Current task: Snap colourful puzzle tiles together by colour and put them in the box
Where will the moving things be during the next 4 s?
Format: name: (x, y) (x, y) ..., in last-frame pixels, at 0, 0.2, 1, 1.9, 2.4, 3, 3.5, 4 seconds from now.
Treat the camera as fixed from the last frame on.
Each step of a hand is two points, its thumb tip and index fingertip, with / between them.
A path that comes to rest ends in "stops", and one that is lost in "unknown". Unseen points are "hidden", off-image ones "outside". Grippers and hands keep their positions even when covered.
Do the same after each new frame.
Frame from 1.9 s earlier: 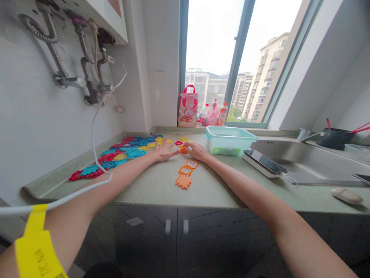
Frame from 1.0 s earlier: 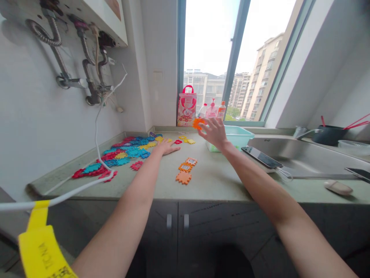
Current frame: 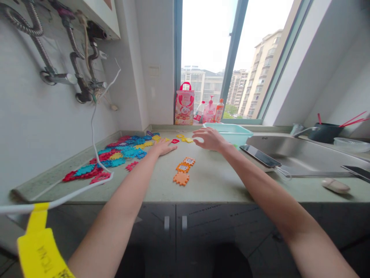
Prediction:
orange tile with white centre: (189, 161) (189, 161) (193, 158) (185, 165) (182, 175) (191, 152) (222, 126) hidden
orange tile with white window: (183, 168) (183, 168) (183, 168) (182, 169) (181, 177) (191, 153) (222, 126) hidden
solid orange puzzle tile: (181, 178) (181, 178) (181, 178) (181, 178) (180, 180) (191, 155) (222, 128) hidden
left hand: (178, 146)/(172, 140) (178, 146)/(173, 140) (177, 147)/(173, 150) stops
right hand: (195, 139)/(192, 138) (195, 142)/(191, 138) (193, 163)/(187, 157) (190, 170)/(177, 167) (182, 184)/(176, 175) (190, 159)/(186, 151) (216, 127)/(219, 124) (215, 123)/(215, 118)

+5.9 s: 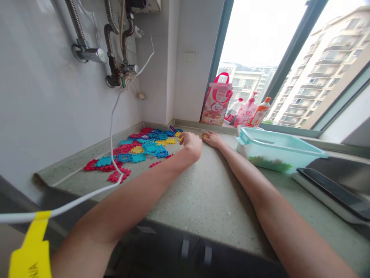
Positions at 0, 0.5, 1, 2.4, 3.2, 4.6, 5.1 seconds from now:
left hand: (194, 148)/(192, 146) (175, 143)/(177, 137) (152, 154)/(159, 147) (146, 147)/(145, 142) (145, 148)/(141, 150) (169, 164)/(161, 166) (177, 143)/(175, 138)

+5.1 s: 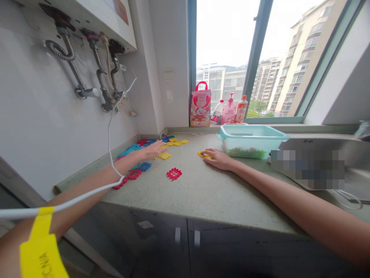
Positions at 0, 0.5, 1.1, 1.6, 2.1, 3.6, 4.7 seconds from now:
left hand: (166, 149)/(167, 145) (185, 146)/(181, 138) (197, 151)/(191, 145) (181, 147)/(185, 146) (167, 151)/(166, 151) (195, 162)/(193, 150) (172, 173)/(171, 166)
right hand: (204, 158)/(200, 154) (203, 158)/(200, 154) (204, 158)/(200, 154) (204, 158)/(202, 147) (204, 158)/(202, 148) unknown

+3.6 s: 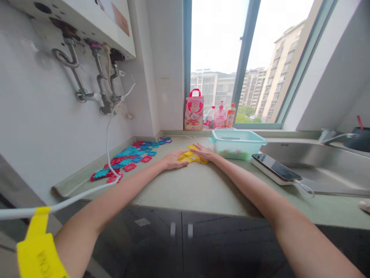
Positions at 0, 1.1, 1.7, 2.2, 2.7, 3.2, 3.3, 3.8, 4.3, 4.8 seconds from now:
solid yellow puzzle tile: hidden (171, 168) (170, 155) (172, 159) (172, 163) (184, 174) (184, 174) (185, 180) (186, 178) (190, 175)
yellow puzzle tile: hidden (179, 165) (175, 165) (172, 164) (172, 165) (184, 176) (184, 176) (185, 182) (186, 181) (190, 177)
solid yellow puzzle tile: hidden (210, 168) (210, 167) (208, 170) (207, 171) (207, 169) (205, 166) (198, 174) (203, 172) (203, 161)
yellow puzzle tile: hidden (206, 173) (206, 173) (206, 174) (206, 173) (206, 171) (205, 168) (198, 175) (203, 173) (202, 163)
yellow tile with white window: hidden (193, 169) (193, 169) (193, 169) (193, 169) (193, 169) (193, 169) (197, 178) (202, 175) (203, 164)
left hand: (189, 164)/(187, 152) (168, 174)/(167, 168) (167, 160)/(169, 155) (169, 163)/(173, 157) (169, 168)/(172, 161) (180, 180)/(185, 171) (180, 181)/(185, 172) (178, 185)/(190, 178) (179, 184)/(187, 177) (186, 184)/(191, 174)

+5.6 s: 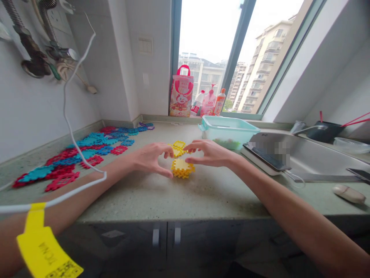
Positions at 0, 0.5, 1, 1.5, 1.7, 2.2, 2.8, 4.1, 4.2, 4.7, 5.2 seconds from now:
yellow tile with pale centre: hidden (191, 151) (193, 148) (182, 163) (183, 163) hidden hidden hidden hidden hidden hidden
solid yellow puzzle tile: (168, 149) (169, 150) (167, 148) (167, 147) (167, 147) (167, 147) (162, 150) (182, 154) (182, 155) hidden hidden
yellow frame puzzle tile: (179, 144) (179, 144) (179, 144) (179, 144) (179, 144) (179, 144) (192, 149) hidden hidden hidden hidden
yellow open-centred puzzle tile: (177, 152) (177, 152) (177, 152) (177, 152) (177, 152) (177, 152) (177, 152) hidden hidden (185, 141) (182, 156)
left hand: (174, 176)/(172, 160) (166, 155)/(173, 148) (169, 157)/(168, 147) (171, 152)/(167, 145) (178, 159)/(176, 149) (176, 154)/(177, 150) (162, 153)/(161, 150) (183, 163)/(184, 146) (182, 164)/(185, 145) (168, 137)/(172, 140) (165, 142)/(168, 148)
right hand: (185, 161)/(183, 154) (191, 156)/(192, 152) (194, 153)/(191, 147) (186, 165)/(180, 157) (191, 142)/(188, 143) (192, 147)/(186, 142) (194, 152)/(196, 152) (189, 154)/(186, 153) (191, 155)/(190, 153) (190, 148)/(188, 137) (186, 161)/(179, 145)

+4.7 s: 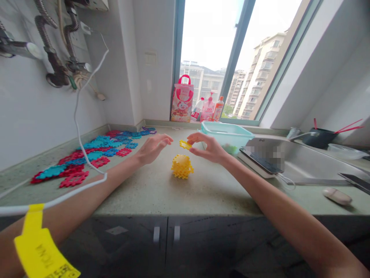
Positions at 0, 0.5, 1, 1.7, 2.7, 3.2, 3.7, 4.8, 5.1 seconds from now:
yellow open-centred puzzle tile: (185, 144) (182, 158) hidden hidden hidden hidden hidden hidden hidden
stack of yellow puzzle tiles: (182, 167) (182, 167) (182, 167) (181, 166) (181, 165) (190, 150) (235, 121) (232, 125) (231, 125)
left hand: (170, 141)/(173, 143) (167, 146)/(170, 151) (169, 145)/(169, 153) (168, 145)/(169, 153) (168, 145)/(169, 153) (168, 145)/(168, 153) (168, 146)/(169, 153) (170, 149)/(168, 156) (170, 149)/(169, 155)
right hand: (190, 151)/(188, 141) (186, 162)/(180, 148) (181, 182)/(168, 151) (179, 180)/(165, 159) (182, 177)/(165, 161) (189, 158)/(176, 145) (231, 124)/(236, 110) (226, 129)/(230, 118) (225, 129)/(230, 119)

